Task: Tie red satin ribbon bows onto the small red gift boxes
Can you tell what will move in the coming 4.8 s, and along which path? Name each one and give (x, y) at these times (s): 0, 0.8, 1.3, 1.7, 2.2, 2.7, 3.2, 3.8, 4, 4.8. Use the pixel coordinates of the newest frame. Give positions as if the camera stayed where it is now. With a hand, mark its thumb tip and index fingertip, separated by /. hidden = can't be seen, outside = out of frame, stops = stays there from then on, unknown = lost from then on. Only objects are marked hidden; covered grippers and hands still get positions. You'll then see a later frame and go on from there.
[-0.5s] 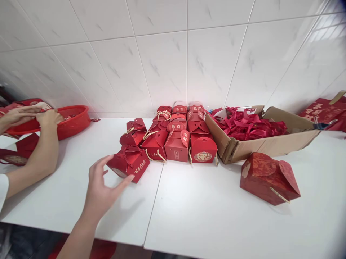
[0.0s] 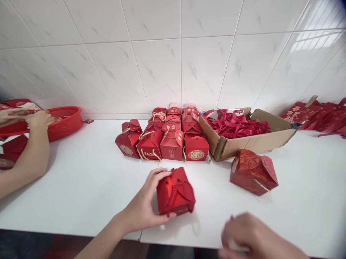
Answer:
red gift box with red cord handle: (176, 193) (196, 181) (196, 180) (198, 180) (202, 181) (202, 181) (202, 181) (203, 182) (202, 180) (204, 176)
red satin ribbon: hidden hidden hidden (225, 129) (208, 153) (212, 170) (214, 170) (211, 166) (210, 166) (207, 151)
left hand: (170, 211)/(169, 174) (193, 202)/(182, 158) (193, 201)/(182, 158) (193, 205)/(179, 154) (207, 149)/(197, 163) (200, 169)/(195, 175) (200, 176)/(192, 177) (203, 169)/(203, 177) (203, 168)/(206, 174) (205, 148)/(204, 152)

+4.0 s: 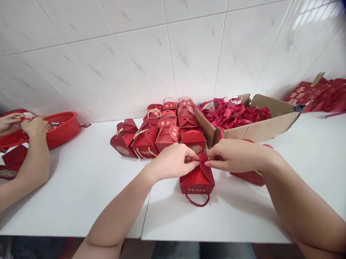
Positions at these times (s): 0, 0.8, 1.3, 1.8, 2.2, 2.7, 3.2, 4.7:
red gift box with red cord handle: (197, 176) (195, 172) (209, 168) (212, 169) (207, 172) (207, 173) stops
red satin ribbon: (204, 160) (198, 145) (233, 125) (243, 128) (279, 127) (241, 173) (226, 179) (180, 133)
left hand: (197, 163)/(201, 168) (196, 142)/(195, 146) (197, 176)/(193, 153) (216, 182)/(204, 144) (202, 185)/(202, 160) (207, 178)/(203, 158) (197, 176)/(194, 156) (168, 122)/(173, 125)
right hand: (209, 163)/(224, 167) (195, 157)/(206, 156) (241, 102)/(235, 127) (270, 101)/(253, 130) outside (227, 150)/(251, 162) (200, 163)/(215, 169) (233, 138)/(240, 145)

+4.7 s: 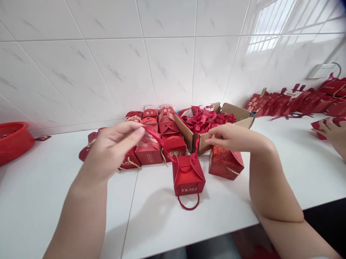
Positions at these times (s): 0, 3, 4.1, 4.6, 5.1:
red satin ribbon: (159, 141) (158, 183) (161, 146) (162, 142) (168, 139)
left hand: (147, 131)/(151, 134) (152, 229)/(144, 243) (141, 116)/(149, 123) (148, 109)/(156, 119) (166, 122)/(161, 112)
right hand: (207, 142)/(213, 148) (139, 172)/(153, 156) (190, 134)/(204, 146) (193, 121)/(187, 125) (210, 112)/(200, 117)

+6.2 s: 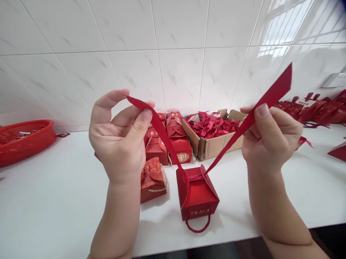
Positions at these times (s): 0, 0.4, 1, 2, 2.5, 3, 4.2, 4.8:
red satin ribbon: (169, 145) (195, 136) (200, 138) (198, 144) (197, 142) (196, 140) (193, 179) (194, 181)
left hand: (153, 112)/(130, 97) (196, 131)/(168, 108) (206, 139)/(181, 103) (198, 147)/(204, 140) (194, 139)/(199, 148) (191, 140)/(188, 137) (124, 175)/(126, 175) (123, 177)/(126, 177)
right hand: (259, 107)/(246, 119) (209, 129)/(219, 146) (207, 134)/(217, 149) (205, 127)/(217, 144) (209, 139)/(225, 147) (209, 133)/(224, 145) (266, 180)/(282, 192) (270, 183)/(284, 197)

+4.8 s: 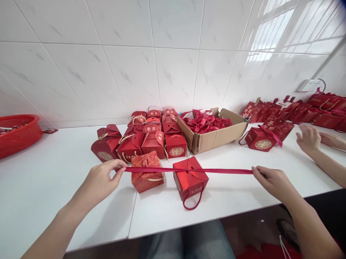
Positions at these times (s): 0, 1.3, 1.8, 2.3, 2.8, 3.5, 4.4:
red satin ribbon: (189, 170) (197, 172) (201, 162) (199, 168) (200, 165) (197, 161) (192, 166)
left hand: (124, 168)/(126, 169) (189, 173)/(176, 182) (198, 175)/(202, 161) (205, 161)/(201, 165) (203, 157)/(203, 163) (195, 152)/(195, 156) (192, 159)/(185, 172)
right hand: (250, 170)/(261, 180) (205, 173)/(203, 179) (205, 162)/(199, 168) (202, 166)/(206, 176) (203, 165)/(206, 175) (200, 165)/(199, 174) (193, 173)/(198, 177)

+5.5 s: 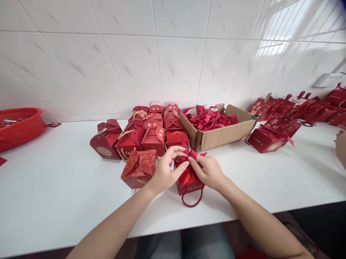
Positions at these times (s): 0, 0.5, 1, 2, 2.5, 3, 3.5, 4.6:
left hand: (187, 161)/(185, 154) (188, 166)/(186, 167) (188, 165)/(190, 159) (186, 165)/(190, 166) (185, 164)/(190, 165) (184, 164)/(188, 157) (186, 162)/(181, 148) (186, 167)/(184, 155)
right hand: (190, 159)/(198, 170) (192, 160)/(198, 172) (194, 161)/(200, 172) (193, 167)/(192, 171) (191, 170)/(193, 171) (188, 169)/(190, 172) (188, 166)/(200, 172) (194, 169)/(204, 171)

